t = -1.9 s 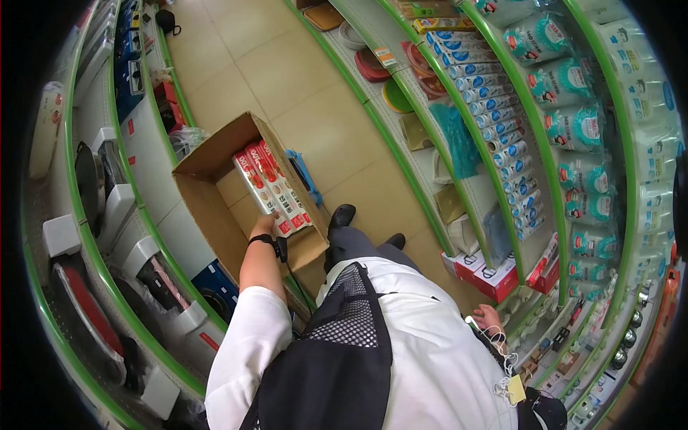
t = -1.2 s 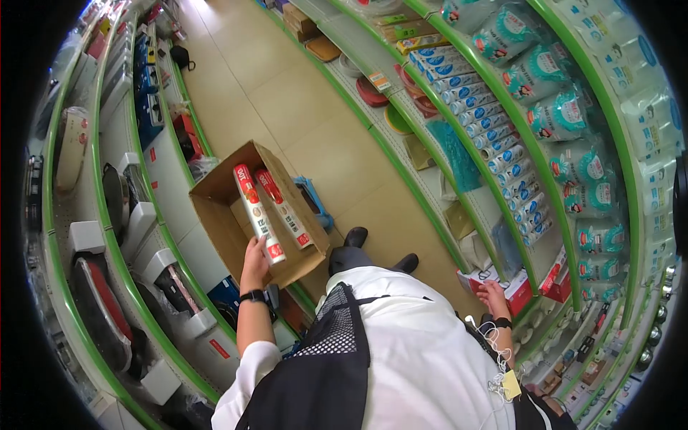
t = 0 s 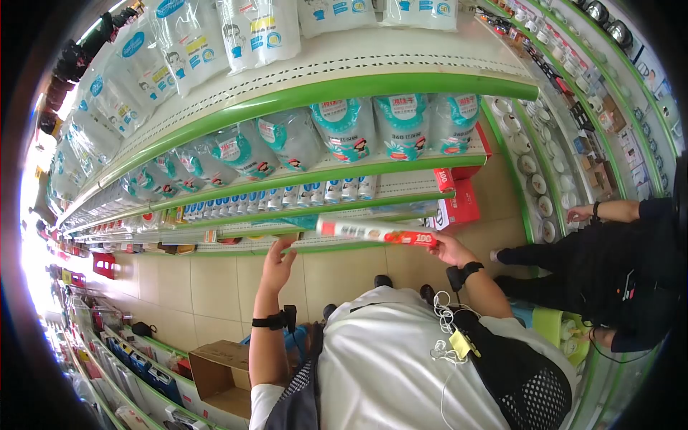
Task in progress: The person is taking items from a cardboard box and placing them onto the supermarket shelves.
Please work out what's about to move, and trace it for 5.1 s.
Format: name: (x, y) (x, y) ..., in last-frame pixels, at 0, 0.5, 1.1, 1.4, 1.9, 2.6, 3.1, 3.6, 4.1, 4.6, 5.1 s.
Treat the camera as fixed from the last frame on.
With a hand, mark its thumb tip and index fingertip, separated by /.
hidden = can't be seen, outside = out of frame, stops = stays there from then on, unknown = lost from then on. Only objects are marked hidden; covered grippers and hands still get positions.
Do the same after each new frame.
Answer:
red and white wrap roll: (376, 231) (430, 190) (433, 186) stops
red and white wrap roll: (256, 367) (256, 367) (256, 367) (256, 367) (256, 367) (256, 367) (248, 368) (248, 376) (217, 385) (248, 334) (373, 211)
left hand: (295, 250)/(294, 240) (290, 288)/(291, 285) (281, 317)/(283, 314) (281, 326)/(284, 322) (251, 361)/(252, 357) (251, 376)/(256, 375) (252, 370)/(257, 371) (250, 381)/(254, 379) (218, 405)/(217, 395) (232, 351)/(234, 337) (271, 255)/(271, 246)
right hand: (435, 230)/(429, 231) (442, 197)/(432, 198) (438, 181)/(434, 185) (441, 187)/(435, 192) (437, 256)/(436, 262) (363, 300)/(366, 300) (375, 320)/(379, 319) (343, 311)/(346, 310) (242, 318)/(242, 309) (264, 322)/(256, 302) (427, 231)/(419, 230)

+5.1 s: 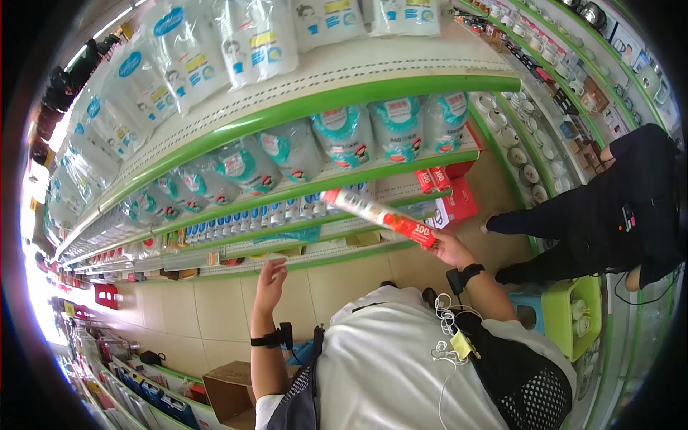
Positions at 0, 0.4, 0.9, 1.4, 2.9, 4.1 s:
red and white wrap roll: (378, 216) (420, 186) (418, 188) (422, 192) stops
red and white wrap roll: hidden hidden hidden hidden (269, 388) (292, 311)
left hand: (284, 268)/(283, 259) (297, 288)/(296, 281) (294, 339)/(295, 335) (258, 385)/(257, 382) (279, 391)/(281, 389) (266, 337)/(265, 317)
right hand: (434, 228)/(426, 228) (431, 189)/(426, 195) (428, 184)/(425, 189) (428, 240)/(429, 243) (378, 323)/(382, 321) (327, 296)/(319, 285)

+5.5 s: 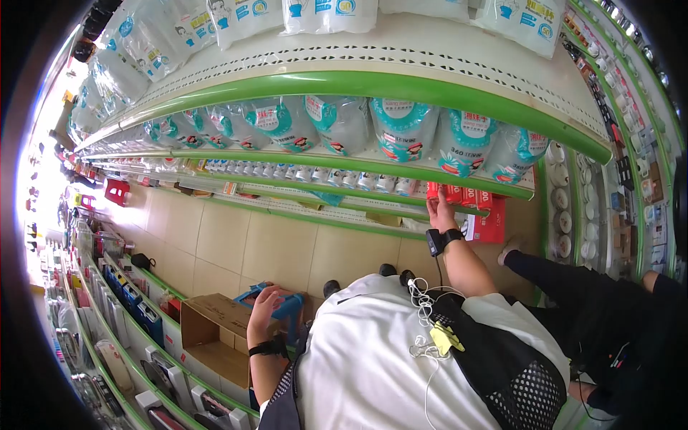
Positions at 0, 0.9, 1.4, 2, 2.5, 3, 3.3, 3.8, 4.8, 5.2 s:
open brown cardboard box: (219, 336) (219, 336) (219, 336) (219, 336) (219, 336) (249, 346) stops
left hand: (276, 290)/(279, 286) (282, 295)/(285, 291) (284, 302)/(288, 298) (267, 344)/(268, 340) (243, 382)/(238, 381) (261, 389)/(257, 387) (263, 391)/(259, 389) (264, 392)/(260, 389) (262, 395)/(263, 392) (267, 392)/(270, 390)
right hand: (442, 185)/(438, 193) (480, 195)/(489, 194) (475, 200)/(480, 197) (444, 282)/(449, 280) (397, 290)/(398, 288) (362, 318)/(365, 314) (351, 327)/(355, 324) (337, 305)/(342, 303) (339, 290)/(343, 289) (335, 303)/(340, 302)

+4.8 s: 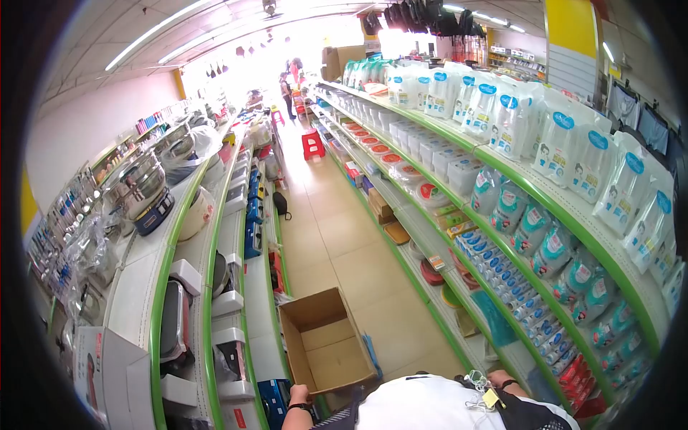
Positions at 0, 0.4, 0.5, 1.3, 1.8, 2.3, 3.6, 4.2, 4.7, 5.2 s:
left hand: (305, 384)/(307, 384) (305, 386)/(307, 387) (306, 386)/(308, 388) (304, 385)/(307, 389) (299, 381)/(299, 383) (297, 377)/(298, 380) (298, 372)/(301, 376) (314, 381)/(315, 382) (332, 383)/(332, 382) (317, 363)/(317, 367)
right hand: (485, 374)/(484, 377) (480, 380)/(480, 383) (480, 386)/(481, 387) (468, 391)/(468, 394) (467, 389)/(467, 390) (467, 385)/(465, 387) (469, 378)/(467, 380) (489, 359)/(487, 361) (500, 335)/(499, 337) (475, 306)/(477, 306)

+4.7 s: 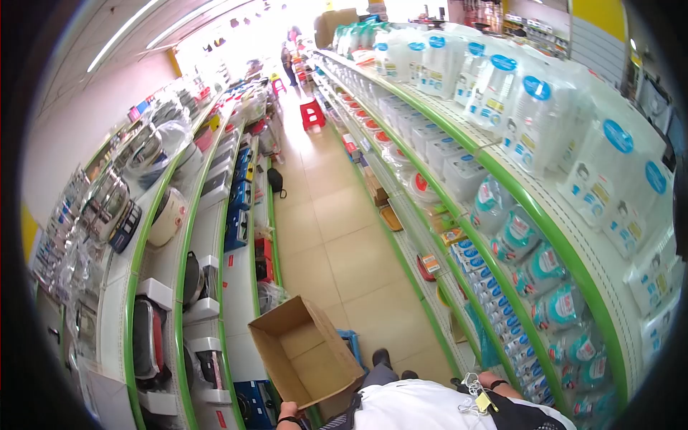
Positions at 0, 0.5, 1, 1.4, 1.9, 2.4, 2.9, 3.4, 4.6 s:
open brown cardboard box: (304, 353) (293, 345) (283, 322) (289, 276) (306, 187) (303, 173) (299, 153) (299, 135) (290, 114)
left hand: (294, 401)/(297, 399) (280, 383)/(281, 385) (271, 363)/(283, 368) (272, 303)/(275, 307) (277, 212)/(274, 212) (271, 179)/(271, 183) (274, 163)/(273, 166) (275, 148)/(274, 152) (272, 126)/(273, 129)
right hand: (475, 376)/(474, 377) (457, 333)/(460, 332) (411, 266)/(412, 270) (402, 242)/(403, 243) (334, 159)/(337, 165) (336, 165)/(340, 168) (326, 145)/(331, 146) (322, 126)/(324, 128) (306, 105)/(310, 106)

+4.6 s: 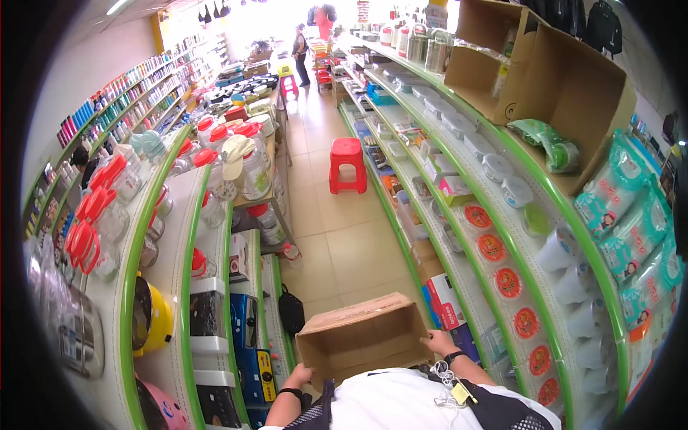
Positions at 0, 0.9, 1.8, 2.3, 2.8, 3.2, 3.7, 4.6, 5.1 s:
open brown cardboard box: (363, 340) (364, 239) (333, 167) (331, 140) (329, 122) (323, 112) (329, 108) (351, 112) (346, 112)
left hand: (315, 366)/(316, 364) (319, 251)/(316, 251) (299, 183)/(300, 186) (301, 158)/(301, 160) (301, 124)/(300, 127) (297, 119)/(298, 122) (302, 109)/(305, 110) (301, 115)/(302, 119) (296, 105)/(297, 107)
right hand: (421, 337)/(426, 332) (412, 248)/(413, 247) (372, 166)/(377, 167) (364, 133)/(367, 136) (358, 128)/(359, 129) (345, 109)/(350, 113) (349, 112)/(354, 117) (365, 119)/(367, 122) (353, 115)/(354, 119)

